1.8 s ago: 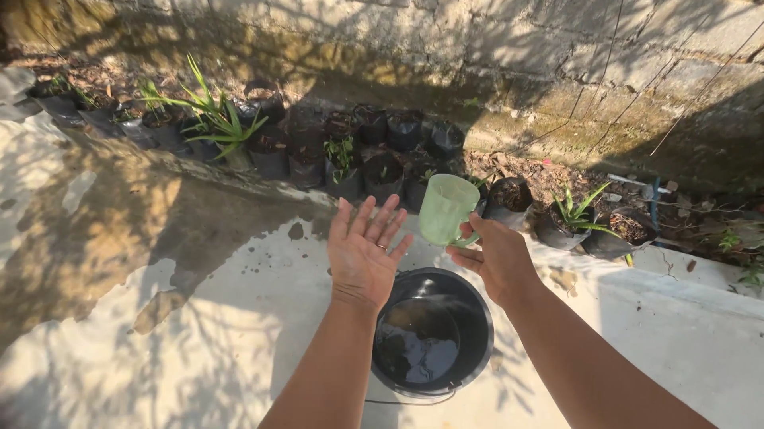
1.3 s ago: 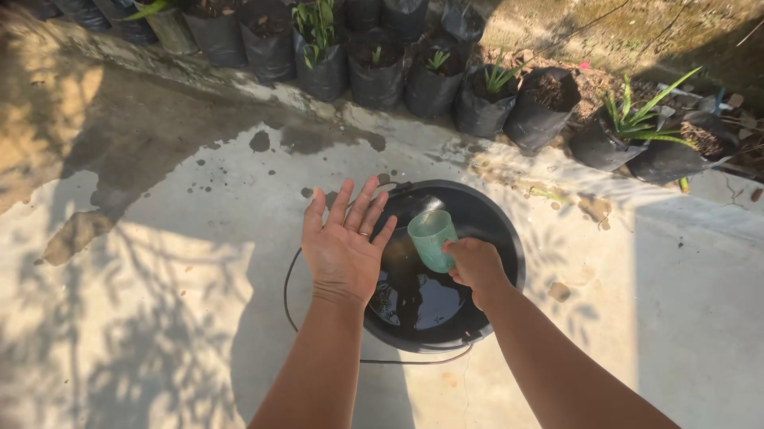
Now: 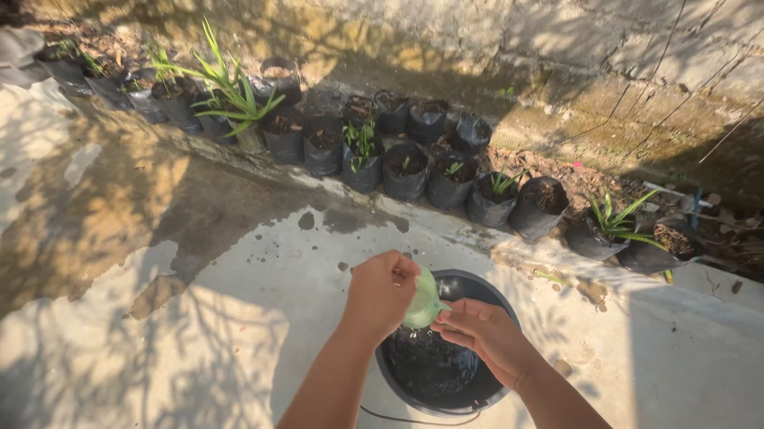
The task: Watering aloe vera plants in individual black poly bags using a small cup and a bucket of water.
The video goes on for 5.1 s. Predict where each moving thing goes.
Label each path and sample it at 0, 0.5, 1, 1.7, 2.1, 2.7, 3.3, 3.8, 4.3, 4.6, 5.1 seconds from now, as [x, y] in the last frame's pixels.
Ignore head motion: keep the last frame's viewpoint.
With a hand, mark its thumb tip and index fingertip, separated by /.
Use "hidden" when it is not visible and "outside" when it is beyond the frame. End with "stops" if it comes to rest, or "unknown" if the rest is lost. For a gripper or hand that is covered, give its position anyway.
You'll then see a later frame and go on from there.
translucent green plastic cup: [421, 300] [377, 269] [226, 135] [71, 23] outside outside outside outside outside outside outside
left hand: [412, 275]/[411, 266] [377, 241]/[351, 232] [253, 188]/[189, 64] [98, 49]/outside outside outside outside outside outside outside outside
right hand: [445, 311]/[435, 314] [430, 273]/[419, 292] [268, 88]/[285, 82] outside/[146, 53] outside outside outside outside outside/[252, 5] outside outside/[259, 0]

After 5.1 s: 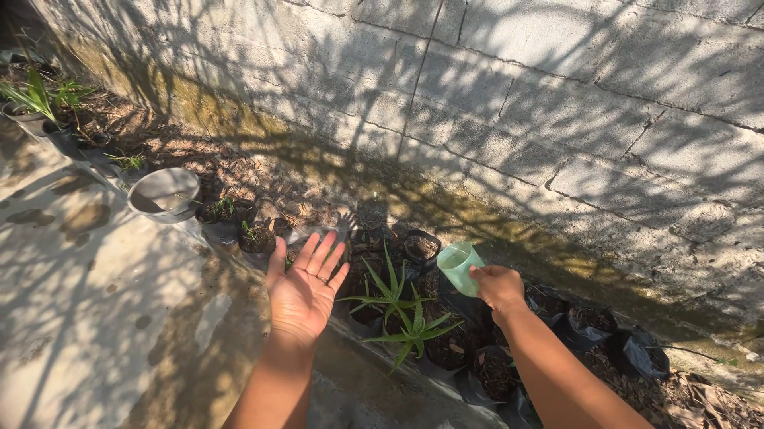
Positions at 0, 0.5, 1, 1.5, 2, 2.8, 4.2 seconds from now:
translucent green plastic cup: [462, 268] [470, 259] [446, 278] [445, 284] [450, 283] [433, 295] [418, 295]
left hand: [276, 239]/[320, 233] [310, 237]/[335, 237] [375, 282]/[364, 270] [391, 295]/[380, 298] [389, 274]/[385, 260] [380, 276]/[384, 270] [353, 264]/[349, 258]
right hand: [472, 268]/[472, 274] [492, 261]/[486, 271] [471, 286]/[467, 288] [457, 285]/[458, 291] [467, 288]/[466, 291] [457, 303]/[453, 307] [439, 300]/[438, 300]

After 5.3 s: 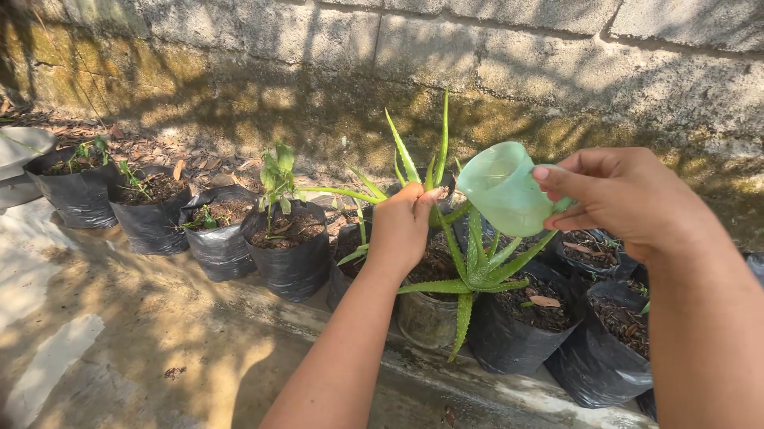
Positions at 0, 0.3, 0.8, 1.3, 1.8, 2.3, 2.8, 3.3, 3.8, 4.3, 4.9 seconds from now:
translucent green plastic cup: [505, 189] [499, 181] [527, 183] [522, 187] [525, 185] [523, 181] [544, 202] [548, 218] stops
left hand: [436, 193]/[424, 205] [440, 209]/[439, 203] [421, 231]/[419, 218] [439, 216]/[428, 208] [434, 182]/[420, 177] [434, 150]/[419, 176] [464, 288]/[452, 257] [493, 253]/[480, 249] [493, 226]/[488, 236] [436, 257]/[429, 259] [448, 245]/[441, 246]
right hand: [542, 172]/[548, 189] [520, 170]/[532, 182] [578, 163]/[567, 182] [581, 169]/[564, 181] [579, 165]/[571, 186] [579, 160]/[568, 178] [610, 178]/[597, 196] [580, 196]/[590, 218] [592, 193]/[591, 210] [597, 195]/[595, 215] [590, 199]/[592, 222]

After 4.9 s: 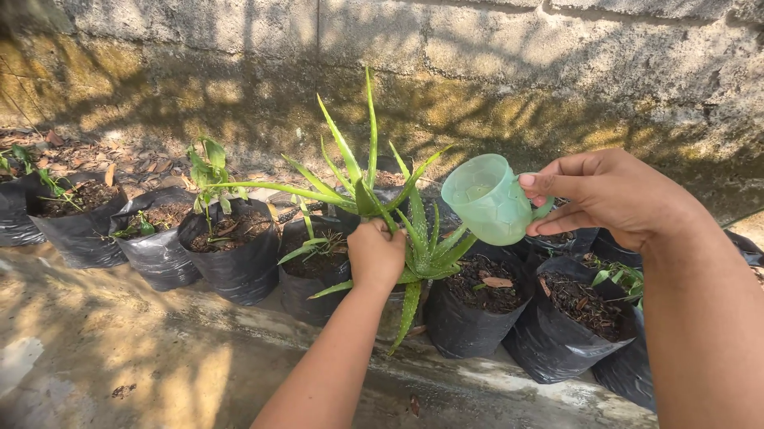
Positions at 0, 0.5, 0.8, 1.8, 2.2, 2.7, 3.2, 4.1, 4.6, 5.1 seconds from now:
translucent green plastic cup: [488, 199] [460, 190] [455, 173] [479, 176] [476, 179] [477, 177] [483, 172] [543, 171] [603, 176] [565, 179]
left hand: [402, 235]/[396, 237] [398, 186]/[399, 197] [400, 184]/[399, 188] [375, 274]/[390, 273] [391, 271]/[376, 280] [358, 273]/[359, 278] [331, 277]/[337, 275] [479, 215]/[471, 209] [484, 212]/[485, 198] [507, 210]/[500, 213]
right hand: [528, 179]/[534, 202] [474, 178]/[488, 187] [476, 160]/[490, 169] [519, 154]/[522, 171] [518, 155]/[521, 172] [522, 154]/[522, 169] [530, 147]/[527, 163] [599, 142]/[593, 164] [653, 153]/[659, 177] [579, 168]/[596, 168]

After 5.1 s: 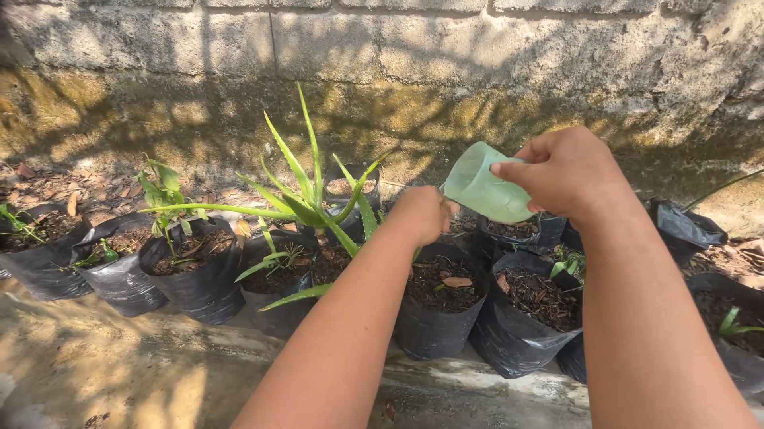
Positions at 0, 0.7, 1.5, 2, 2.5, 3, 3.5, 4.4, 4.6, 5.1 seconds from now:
translucent green plastic cup: [488, 184] [488, 182] [473, 195] [465, 200] [464, 204] [467, 227] [440, 237] [457, 220] [460, 210] [448, 201]
left hand: [451, 214]/[446, 218] [421, 258]/[406, 259] [393, 217]/[390, 214] [344, 314]/[350, 278] [350, 309]/[379, 281] [361, 310]/[374, 293] [361, 307]/[379, 285] [362, 335]/[372, 326] [353, 327]/[363, 319] [330, 242]/[326, 245]
right hand: [497, 172]/[519, 171] [524, 166]/[529, 175] [512, 173]/[524, 193] [505, 176]/[519, 199] [504, 178]/[515, 198] [507, 199]/[522, 222] [448, 227]/[464, 229] [491, 199]/[499, 216] [501, 190]/[508, 208] [479, 180]/[492, 197]

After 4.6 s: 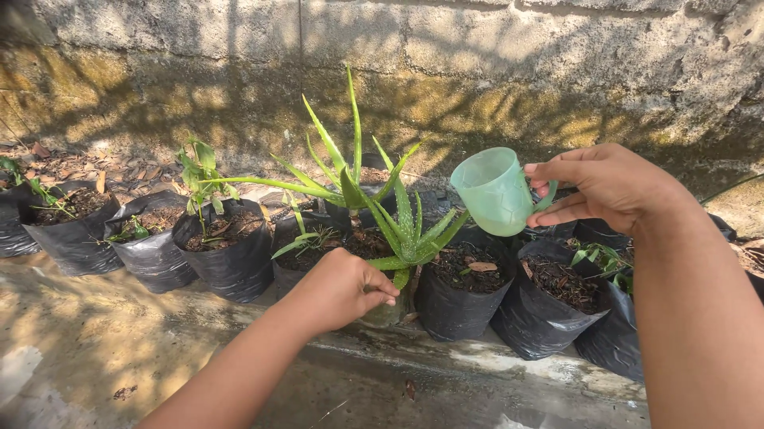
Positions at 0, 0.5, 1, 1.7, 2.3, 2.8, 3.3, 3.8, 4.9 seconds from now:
translucent green plastic cup: [492, 191] [483, 181] [403, 145] [436, 162] [455, 154] [461, 155] [464, 156] [464, 172] [460, 167]
left hand: [388, 299]/[396, 292] [371, 216]/[364, 220] [364, 188]/[361, 184] [301, 229]/[295, 225] [327, 237]/[327, 228] [308, 218]/[320, 210] [280, 193]/[281, 183] [336, 226]/[336, 219] [371, 221]/[365, 217]
right hand: [534, 170]/[538, 189] [516, 160]/[525, 178] [408, 134]/[429, 130] [470, 136]/[475, 151] [497, 128]/[501, 147] [506, 130]/[510, 151] [506, 130]/[510, 152] [483, 155]/[497, 161] [489, 151]/[500, 164]

